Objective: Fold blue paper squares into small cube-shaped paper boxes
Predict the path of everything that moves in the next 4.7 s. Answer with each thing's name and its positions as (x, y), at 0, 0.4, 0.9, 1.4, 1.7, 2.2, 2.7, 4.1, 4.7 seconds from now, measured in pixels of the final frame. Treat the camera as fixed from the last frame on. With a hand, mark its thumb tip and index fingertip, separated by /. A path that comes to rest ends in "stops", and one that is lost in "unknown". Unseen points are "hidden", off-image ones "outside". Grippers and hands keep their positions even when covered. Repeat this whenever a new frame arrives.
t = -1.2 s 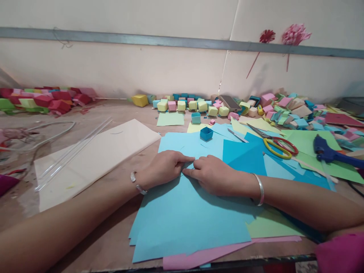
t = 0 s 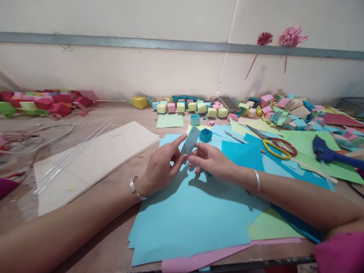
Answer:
light blue folded paper square: (190, 143) (197, 149) (192, 151) (193, 158) (190, 156) (194, 156) (190, 150) (184, 144) (191, 154)
left hand: (184, 155)/(186, 136) (196, 176)/(195, 142) (182, 155)/(183, 136) (192, 166)/(187, 170) (191, 166)/(186, 170) (190, 166)/(186, 172) (185, 149)/(185, 153) (180, 145)/(181, 144) (185, 154)/(177, 136)
right hand: (187, 160)/(187, 154) (186, 161)/(186, 163) (192, 171)/(190, 162) (186, 172)/(189, 145) (193, 156)/(195, 143) (187, 163)/(194, 141) (199, 151)/(199, 147) (208, 146)/(211, 151) (197, 149)/(195, 149)

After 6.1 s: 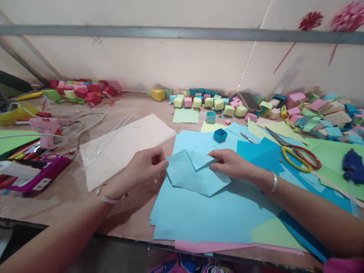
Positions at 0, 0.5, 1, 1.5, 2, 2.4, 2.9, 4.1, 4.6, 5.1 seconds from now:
light blue folded paper square: (197, 172) (196, 177) (198, 180) (200, 182) (207, 171) (204, 170) (203, 170) (200, 168) (203, 169) (208, 168)
left hand: (169, 162)/(162, 166) (180, 159)/(181, 151) (188, 163)/(188, 164) (188, 164)/(195, 160) (197, 154)/(198, 159) (202, 158)/(200, 159) (194, 156)/(195, 159) (179, 156)/(178, 164) (197, 161)/(197, 163) (194, 160)/(197, 162)
right hand: (213, 167)/(210, 166) (212, 176)/(217, 174) (210, 177)/(208, 166) (212, 168)/(212, 168) (216, 155)/(218, 162) (208, 156)/(214, 161) (215, 155)/(216, 162) (216, 163)/(218, 169) (213, 165)/(212, 165) (230, 173)/(230, 179)

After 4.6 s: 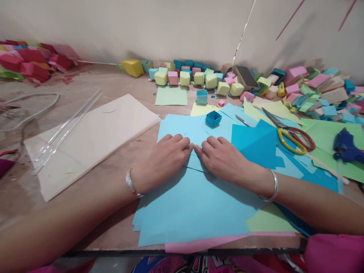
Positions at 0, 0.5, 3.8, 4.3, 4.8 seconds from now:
light blue folded paper square: (194, 160) (200, 158) (188, 154) (190, 156) (194, 153)
right hand: (205, 155)/(204, 155) (223, 161)/(224, 168) (201, 153)/(197, 148) (207, 145)/(197, 140) (209, 142)/(196, 132)

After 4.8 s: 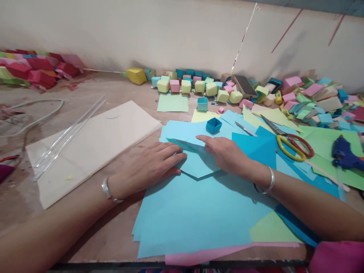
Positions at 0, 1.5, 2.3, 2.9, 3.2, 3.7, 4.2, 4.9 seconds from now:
light blue folded paper square: (195, 159) (186, 157) (190, 156) (191, 159) (192, 151) (199, 136) (195, 146) (196, 159)
left hand: (179, 171)/(183, 160) (173, 163)/(161, 158) (176, 168)/(179, 154) (174, 164)/(178, 169) (174, 151)/(170, 138) (199, 151)/(203, 137) (199, 144)/(198, 142) (195, 143)/(195, 139)
right hand: (210, 148)/(198, 138) (209, 168)/(216, 165) (214, 169)/(218, 167) (205, 155)/(209, 154) (208, 153)/(211, 156) (209, 144)/(215, 143) (211, 145)/(207, 145) (207, 149)/(202, 151)

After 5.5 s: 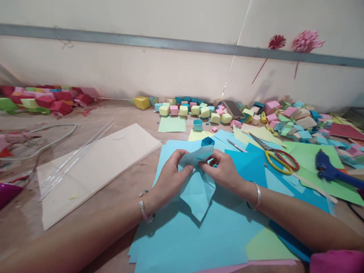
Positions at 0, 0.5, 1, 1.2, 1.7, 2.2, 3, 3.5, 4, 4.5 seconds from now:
light blue folded paper square: (197, 180) (200, 178) (200, 175) (199, 181) (206, 188) (205, 182) (206, 187) (204, 187) (205, 190) (206, 196)
left hand: (194, 166)/(194, 160) (196, 166)/(191, 163) (201, 168)/(198, 163) (200, 165)/(196, 162) (199, 164)/(199, 167) (198, 167)/(194, 167) (196, 168)/(192, 172) (197, 167)/(193, 170) (197, 165)/(194, 170) (201, 172)/(197, 174)
right hand: (202, 164)/(200, 162) (203, 161)/(204, 162) (202, 165)/(202, 163) (200, 164)/(201, 164) (203, 167)/(198, 166) (205, 164)/(201, 164) (208, 166)/(209, 174) (210, 166)/(208, 173) (209, 165)/(206, 165) (211, 167)/(212, 176)

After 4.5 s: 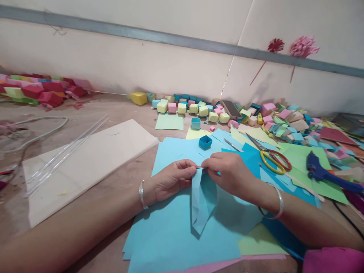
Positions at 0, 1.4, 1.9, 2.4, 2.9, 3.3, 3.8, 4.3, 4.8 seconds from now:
light blue folded paper square: (202, 194) (205, 152) (197, 146) (193, 151) (186, 156) (182, 160) (185, 161) (190, 162) (192, 165)
left hand: (199, 170)/(194, 172) (205, 182)/(203, 160) (200, 167)/(201, 163) (196, 163)/(196, 158) (189, 160)/(186, 158) (193, 162)/(189, 159) (189, 159)/(190, 160) (193, 167)/(198, 161) (188, 163)/(196, 160)
right hand: (208, 166)/(209, 174) (199, 161)/(206, 166) (202, 156)/(207, 158) (206, 160)/(207, 159) (201, 164)/(195, 166) (198, 167)/(194, 168) (200, 166)/(194, 163) (200, 166)/(196, 166) (197, 167)/(192, 160)

